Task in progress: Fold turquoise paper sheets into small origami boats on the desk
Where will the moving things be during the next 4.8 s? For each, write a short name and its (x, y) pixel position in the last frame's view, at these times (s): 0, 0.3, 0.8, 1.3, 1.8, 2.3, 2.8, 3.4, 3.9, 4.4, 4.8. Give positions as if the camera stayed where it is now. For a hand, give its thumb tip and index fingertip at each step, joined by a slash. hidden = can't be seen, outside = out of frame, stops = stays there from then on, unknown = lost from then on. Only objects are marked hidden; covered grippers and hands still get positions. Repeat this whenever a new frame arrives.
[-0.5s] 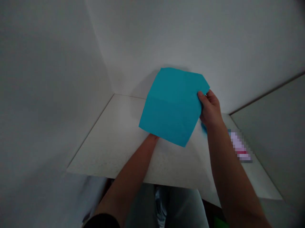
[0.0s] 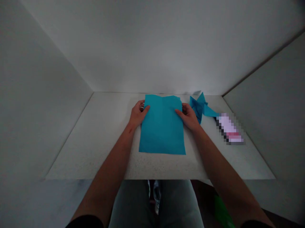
turquoise paper sheet: (163, 124) (159, 121) (164, 115) (164, 108) (162, 111) (163, 109) (164, 118) (160, 123) (162, 126) stops
left hand: (150, 106)/(146, 102) (144, 104)/(139, 98) (147, 114)/(149, 110) (150, 109)/(148, 110) (147, 107)/(143, 110) (147, 106)/(143, 110) (144, 107)/(143, 108) (147, 112)/(146, 107) (161, 128)/(160, 118) (160, 127)/(160, 116) (157, 122)/(153, 111)
right hand: (175, 111)/(178, 107) (174, 115)/(174, 102) (178, 115)/(176, 104) (175, 113)/(175, 113) (177, 110)/(177, 111) (178, 108)/(176, 107) (181, 107)/(179, 109) (173, 115)/(173, 108) (170, 117)/(167, 117) (164, 128)/(161, 117) (171, 126)/(166, 120)

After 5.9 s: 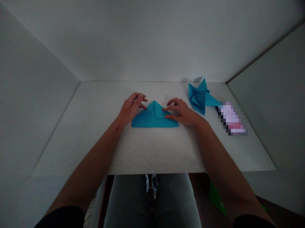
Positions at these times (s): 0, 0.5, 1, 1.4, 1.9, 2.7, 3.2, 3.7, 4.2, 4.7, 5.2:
turquoise paper sheet: (155, 115) (156, 115) (156, 115) (157, 115) (156, 117) (157, 115) (158, 108) (162, 100) (157, 94) (152, 101) (156, 101)
left hand: (143, 96)/(145, 98) (152, 115)/(155, 107) (154, 113)/(157, 109) (156, 115)/(157, 108) (152, 120)/(152, 112) (148, 112)/(144, 111) (145, 103)/(141, 104) (139, 98)/(143, 95) (141, 94)/(138, 95) (138, 92)/(134, 93) (142, 96)/(134, 92)
right hand: (165, 117)/(162, 111) (162, 126)/(158, 113) (162, 128)/(156, 116) (163, 126)/(158, 118) (166, 114)/(163, 111) (169, 112)/(173, 112) (172, 104)/(173, 104) (179, 97)/(178, 92) (178, 101)/(180, 91) (170, 106)/(172, 98) (174, 99)/(175, 97)

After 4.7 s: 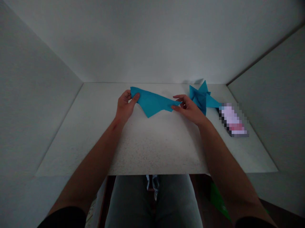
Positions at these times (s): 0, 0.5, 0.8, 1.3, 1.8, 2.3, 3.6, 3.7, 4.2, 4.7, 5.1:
turquoise paper sheet: (153, 103) (158, 103) (161, 99) (161, 99) (155, 99) (156, 102) (161, 91) (160, 93) (160, 91) (161, 92) (160, 88)
left hand: (139, 94)/(136, 95) (144, 97)/(136, 94) (137, 94)/(134, 92) (140, 95)/(139, 89) (140, 95)/(138, 95) (141, 96)/(138, 95) (143, 96)/(137, 96) (143, 96)/(138, 94) (145, 100)/(142, 96) (145, 101)/(143, 97) (144, 100)/(142, 94)
right hand: (171, 107)/(173, 99) (175, 101)/(176, 99) (177, 98)/(181, 95) (176, 98)/(180, 100) (182, 97)/(178, 98) (174, 103)/(176, 101) (178, 98)/(180, 97) (178, 97)/(181, 95) (176, 100)/(178, 95) (177, 99)/(178, 94) (178, 97)/(179, 93)

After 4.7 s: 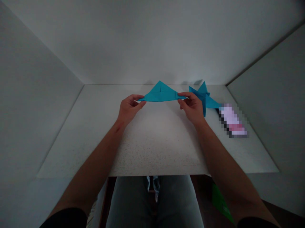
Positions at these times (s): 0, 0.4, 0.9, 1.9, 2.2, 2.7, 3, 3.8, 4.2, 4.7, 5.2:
turquoise paper sheet: (161, 93) (160, 90) (161, 89) (162, 105) (166, 108) (163, 113) (159, 110) (160, 106) (158, 108) (158, 106) (161, 110)
left hand: (145, 103)/(143, 98) (144, 101)/(142, 95) (144, 99)/(140, 96) (152, 112)/(149, 105) (155, 123)/(158, 104) (162, 119)/(160, 103) (151, 106)/(154, 100) (153, 113)/(155, 106) (151, 104)/(150, 107) (153, 111)/(152, 99) (155, 115)/(152, 113)
right hand: (177, 100)/(178, 95) (178, 98)/(179, 94) (178, 98)/(180, 94) (173, 103)/(172, 95) (166, 108)/(167, 96) (166, 111)/(162, 100) (166, 109)/(164, 100) (168, 110)/(165, 106) (168, 107)/(170, 108) (166, 111)/(166, 100) (167, 107)/(167, 101)

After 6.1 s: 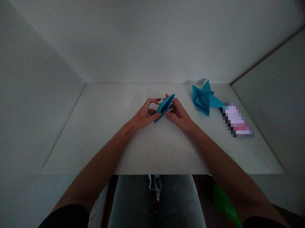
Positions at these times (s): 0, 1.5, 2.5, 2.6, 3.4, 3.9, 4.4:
turquoise paper sheet: (164, 106) (158, 114) (159, 100) (159, 102) (162, 101) (157, 101) (190, 97)
left hand: (162, 115)/(157, 106) (160, 107)/(157, 107) (157, 105)/(153, 101) (159, 105)/(156, 104) (145, 93)/(146, 99) (139, 91)/(143, 98) (133, 92)/(140, 93)
right hand: (164, 113)/(164, 96) (163, 111)/(166, 113) (174, 102)/(180, 103) (171, 106)/(176, 105) (188, 93)/(178, 106) (170, 109)/(169, 105) (193, 109)/(193, 105)

